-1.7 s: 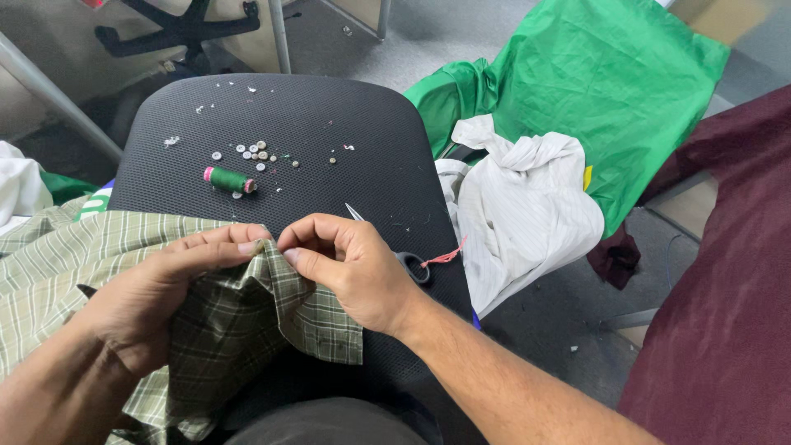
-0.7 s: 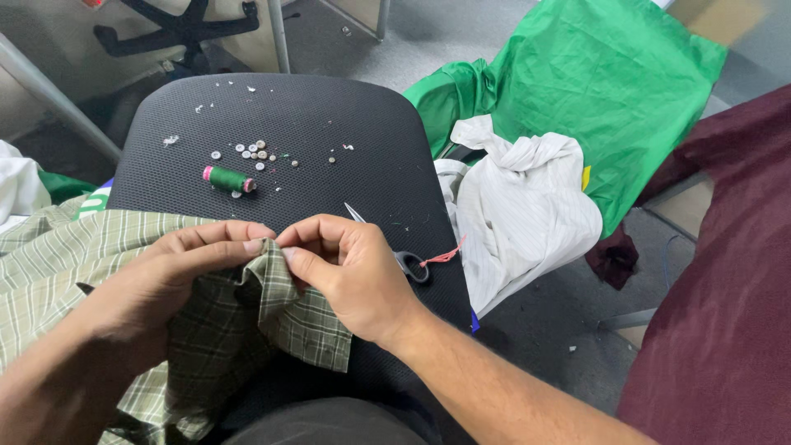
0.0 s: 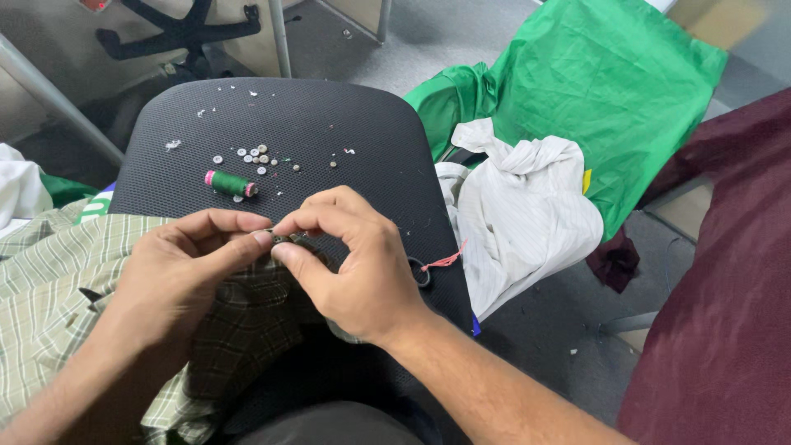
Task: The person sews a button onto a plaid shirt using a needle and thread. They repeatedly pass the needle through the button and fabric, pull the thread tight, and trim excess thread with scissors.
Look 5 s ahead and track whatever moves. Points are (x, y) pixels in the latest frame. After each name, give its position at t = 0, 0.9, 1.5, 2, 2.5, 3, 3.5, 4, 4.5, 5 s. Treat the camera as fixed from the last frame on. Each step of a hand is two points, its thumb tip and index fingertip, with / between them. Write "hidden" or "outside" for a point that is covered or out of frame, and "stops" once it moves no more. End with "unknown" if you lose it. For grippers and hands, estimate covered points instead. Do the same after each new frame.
green plaid shirt: (154, 315) (164, 312) (147, 314) (144, 315) (147, 314) (149, 314) (153, 315) (155, 315) (156, 316) (195, 304)
sewing needle with green thread: (277, 237) (652, 72) (283, 243) (270, 255) (268, 252) (268, 249) (277, 231) (390, 135) (544, 158) (609, 93)
left hand: (254, 244)/(262, 233) (248, 248)/(246, 228) (252, 246)/(249, 225) (251, 246)/(251, 232) (257, 243)/(256, 220) (257, 242)/(257, 223) (263, 252)/(266, 233) (256, 254)/(260, 239) (266, 261)/(272, 245) (253, 176)/(258, 157)
right hand: (287, 251)/(288, 233) (649, 74)/(638, 78) (297, 248)/(294, 248) (277, 263)/(277, 266) (274, 254)/(282, 252) (276, 246)/(298, 237) (286, 217)/(279, 224) (399, 138)/(389, 141) (549, 161)/(548, 166) (601, 97)/(598, 97)

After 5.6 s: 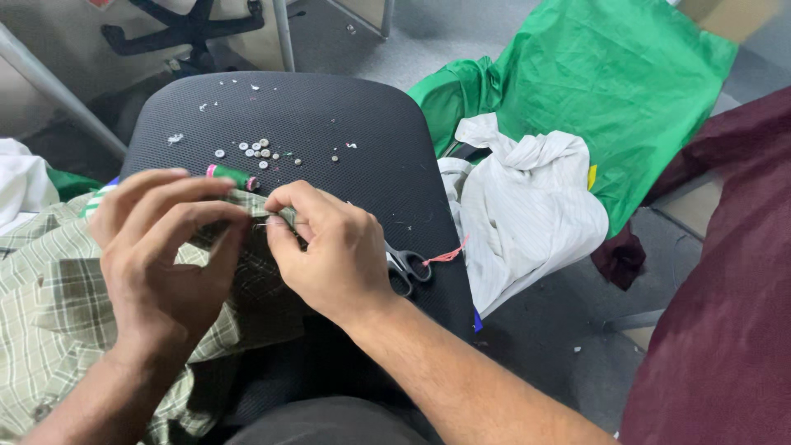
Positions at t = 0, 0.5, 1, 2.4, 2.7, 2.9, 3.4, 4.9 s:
sewing needle with green thread: (261, 222) (269, 248) (290, 212) (275, 220) (268, 214) (267, 214) (277, 220) (491, 73)
left hand: (241, 223)/(238, 214) (231, 221)/(247, 234) (237, 225)/(253, 230) (247, 215)/(265, 226) (244, 223)/(259, 232) (243, 220)/(257, 229) (251, 222)/(268, 229) (253, 251)/(250, 258)
right hand: (268, 221)/(273, 208) (278, 232)/(276, 229) (303, 212)/(296, 212) (282, 224)/(279, 217) (277, 218)/(272, 212) (277, 214)/(269, 208) (289, 219)/(314, 206) (497, 71)/(491, 77)

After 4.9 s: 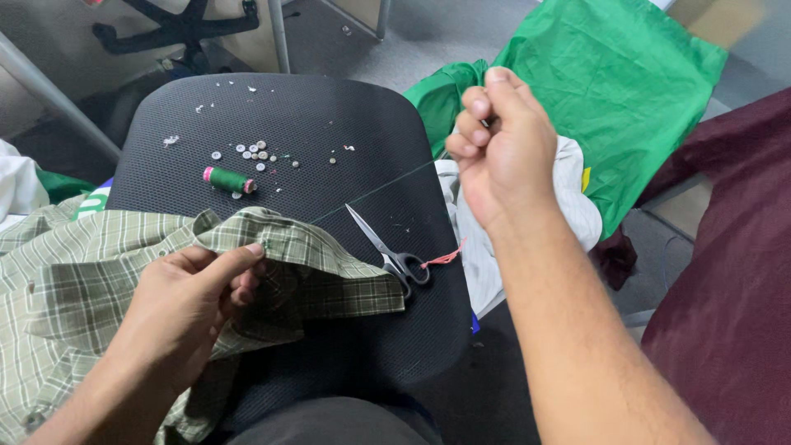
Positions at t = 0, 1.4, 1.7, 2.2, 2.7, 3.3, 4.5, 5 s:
green plaid shirt: (148, 305) (163, 309) (158, 308) (165, 310) (164, 314) (159, 319) (173, 312) (164, 314)
sewing needle with green thread: (492, 72) (642, 73) (599, 100) (569, 102) (404, 157) (380, 170) (404, 201) (404, 201)
black-handled scissors: (388, 255) (388, 255) (388, 255) (388, 255) (388, 255) (388, 255) (375, 320) (318, 307)
left hand: (251, 251)/(248, 258) (288, 261)/(291, 258) (275, 233)/(279, 262) (273, 252)/(269, 259) (274, 253)/(264, 266) (283, 257)/(265, 275) (249, 246)/(251, 258) (251, 247)/(253, 259)
right hand: (498, 70)/(491, 76) (642, 77)/(641, 86) (599, 103)/(599, 102) (568, 107)/(569, 98) (413, 161)/(407, 156) (395, 195)/(385, 168) (393, 354)/(378, 330) (334, 346)/(325, 319)

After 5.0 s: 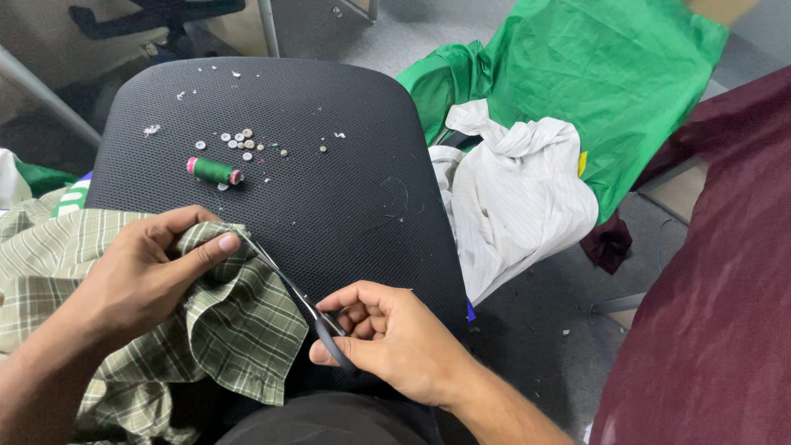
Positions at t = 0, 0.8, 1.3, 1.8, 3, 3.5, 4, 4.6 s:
black-handled scissors: (307, 305) (296, 294) (295, 299) (289, 299) (283, 294) stops
left hand: (236, 243)/(239, 255) (233, 251)/(238, 258) (236, 248)/(237, 260) (234, 254)/(237, 263) (242, 262)/(249, 267) (242, 263)/(251, 265) (237, 257)/(250, 260) (235, 251)/(277, 243)
right hand: (324, 344)/(315, 316) (310, 335)/(304, 309) (300, 345)/(301, 314) (291, 336)/(292, 314) (272, 343)/(280, 316) (274, 340)/(275, 314) (294, 327)/(280, 309) (290, 331)/(277, 314)

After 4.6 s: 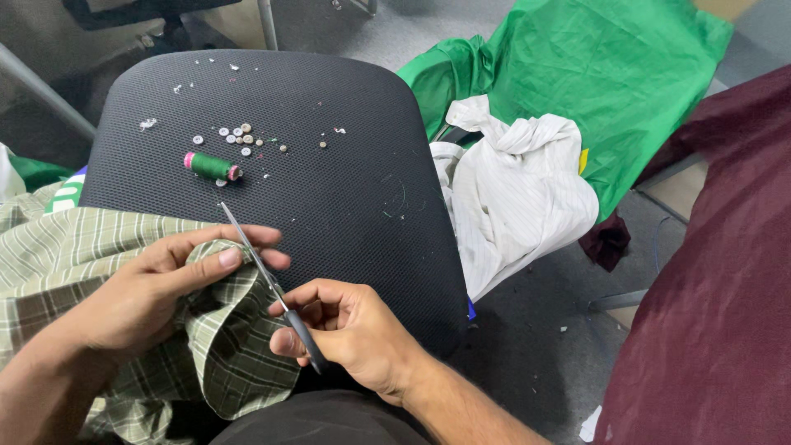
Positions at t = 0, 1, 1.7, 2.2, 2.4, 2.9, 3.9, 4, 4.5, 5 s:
sewing needle with green thread: (394, 189) (394, 189) (394, 189) (394, 189) (394, 189) (394, 189) (321, 161) (313, 161) (304, 161) (271, 196)
black-handled scissors: (278, 297) (280, 297) (282, 300) (365, 303) (379, 303) (366, 294) (371, 302) stops
left hand: (232, 250)/(274, 242) (241, 259)/(267, 267) (246, 261)/(269, 269) (225, 237)/(254, 238) (222, 237)/(250, 235) (194, 233)/(225, 225) (194, 173)/(210, 166) (256, 178)/(262, 154) (266, 184)/(281, 209) (257, 196)/(267, 188)
right hand: (288, 332)/(274, 314) (281, 334)/(276, 321) (276, 333)/(275, 325) (371, 347)/(390, 309) (394, 327)/(398, 302) (377, 309)/(375, 281) (325, 160)/(323, 171) (320, 160)/(317, 168) (318, 155)/(315, 164) (277, 203)/(281, 206)

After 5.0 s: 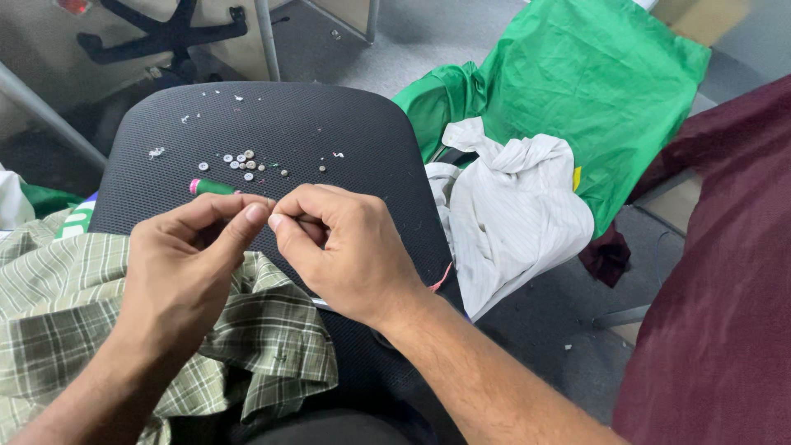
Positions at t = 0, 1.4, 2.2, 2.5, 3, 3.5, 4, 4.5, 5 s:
sewing needle with green thread: (271, 215) (263, 207) (281, 194) (279, 184) (243, 184) (230, 219) (226, 224) (255, 202) (254, 191)
left hand: (258, 216)/(267, 208) (239, 232)/(232, 227) (243, 228)/(250, 214) (244, 232)/(260, 230) (157, 170)/(188, 177) (227, 230)/(227, 205) (208, 250)/(198, 254) (181, 222)/(191, 231) (223, 254)/(236, 235)
right hand: (276, 221)/(280, 225) (274, 206)/(276, 213) (291, 193)/(291, 196) (288, 182)/(291, 183) (256, 189)/(251, 190) (235, 225)/(246, 232) (232, 226)/(240, 233) (263, 201)/(262, 209) (264, 192)/(265, 193)

